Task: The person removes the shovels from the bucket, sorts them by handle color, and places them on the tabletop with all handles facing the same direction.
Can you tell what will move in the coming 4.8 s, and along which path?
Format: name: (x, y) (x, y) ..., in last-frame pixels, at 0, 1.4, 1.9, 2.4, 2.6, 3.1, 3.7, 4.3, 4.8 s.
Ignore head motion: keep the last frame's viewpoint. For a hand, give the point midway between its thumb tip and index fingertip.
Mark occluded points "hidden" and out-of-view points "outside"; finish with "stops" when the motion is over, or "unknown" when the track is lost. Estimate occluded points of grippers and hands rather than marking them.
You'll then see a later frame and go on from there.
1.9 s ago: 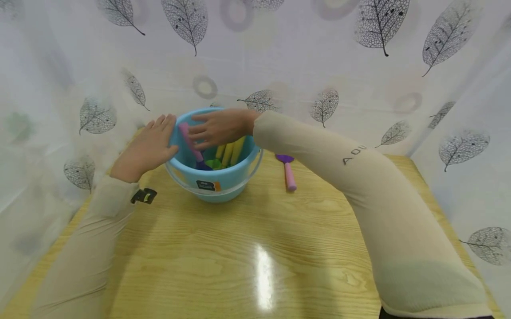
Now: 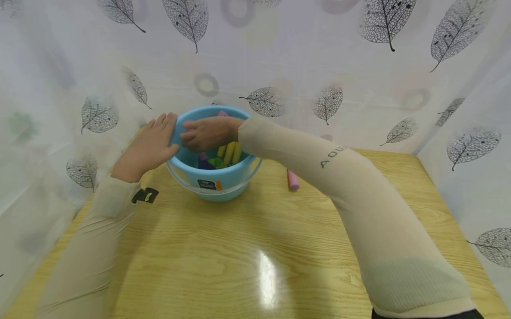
purple shovel with pink handle: (203, 158) (208, 161) (207, 160) (209, 153) (207, 151) (217, 145) (218, 140) (223, 140) (228, 135)
right hand: (196, 141) (206, 153) (208, 153) (210, 144) (211, 145) (222, 129) (231, 121) (241, 122) (244, 121)

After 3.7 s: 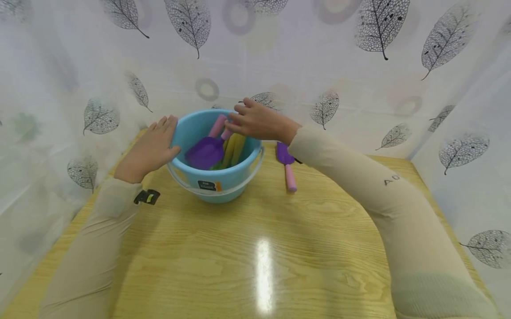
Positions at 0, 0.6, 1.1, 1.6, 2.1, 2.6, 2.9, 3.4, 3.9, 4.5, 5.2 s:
purple shovel with pink handle: (219, 142) (224, 142) (228, 137) (233, 127) (240, 121) (250, 121) (258, 121) (272, 122) (287, 124) (305, 130) (317, 138)
right hand: (231, 123) (241, 125) (244, 124) (251, 117) (261, 117) (272, 121) (279, 122) (293, 125) (307, 129) (323, 137) (334, 147)

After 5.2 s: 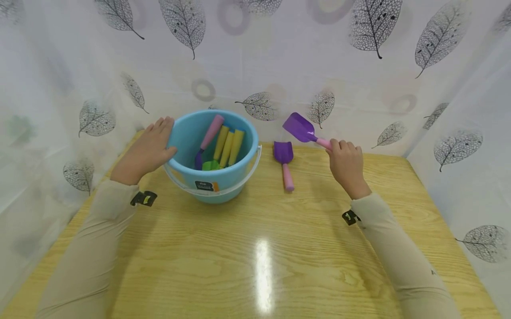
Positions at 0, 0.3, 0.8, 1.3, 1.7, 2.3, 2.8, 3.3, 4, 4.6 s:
purple shovel with pink handle: (313, 137) (316, 141) (319, 147) (320, 151) (321, 153) (322, 157) (321, 158) (319, 158) (318, 159) (317, 162)
right hand: (330, 146) (332, 149) (334, 154) (335, 157) (335, 160) (335, 162) (335, 164) (333, 164) (332, 165) (331, 170)

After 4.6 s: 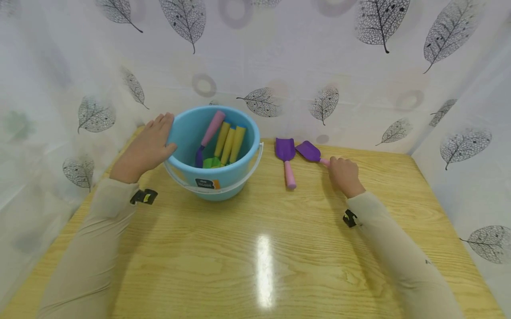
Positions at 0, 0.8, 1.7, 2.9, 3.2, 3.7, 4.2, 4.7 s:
purple shovel with pink handle: (319, 159) (317, 160) (315, 163) (313, 163) stops
right hand: (334, 168) (327, 170) (320, 174) (314, 175) (313, 175) (312, 172) (311, 168) (309, 163)

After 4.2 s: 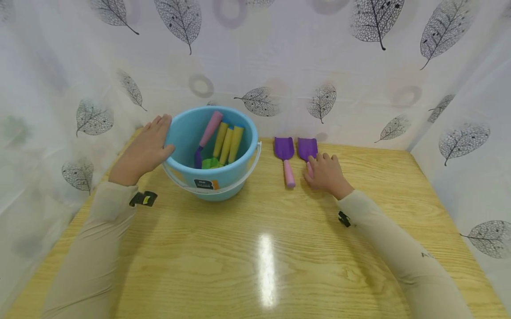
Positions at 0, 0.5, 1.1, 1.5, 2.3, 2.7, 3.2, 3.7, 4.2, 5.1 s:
right hand: (310, 166) (307, 161) (307, 150) (303, 144) (291, 134) (272, 126) (245, 122) (230, 119) (215, 120) (205, 124)

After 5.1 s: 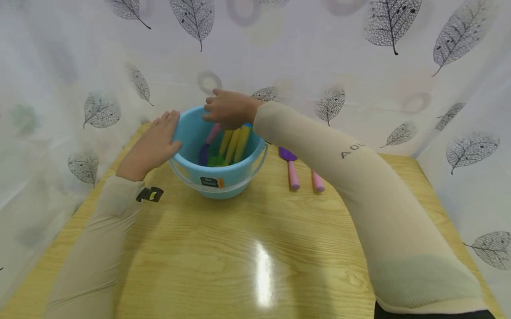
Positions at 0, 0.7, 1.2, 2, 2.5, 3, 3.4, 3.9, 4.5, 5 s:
purple shovel with pink handle: (208, 144) (207, 145) (205, 146) (200, 147) (199, 147) (199, 149) (201, 148) (204, 138) (205, 134) (212, 127)
right hand: (213, 121) (218, 122) (216, 124) (204, 127) (203, 129) (201, 133) (204, 131) (212, 120) (221, 113) (234, 110)

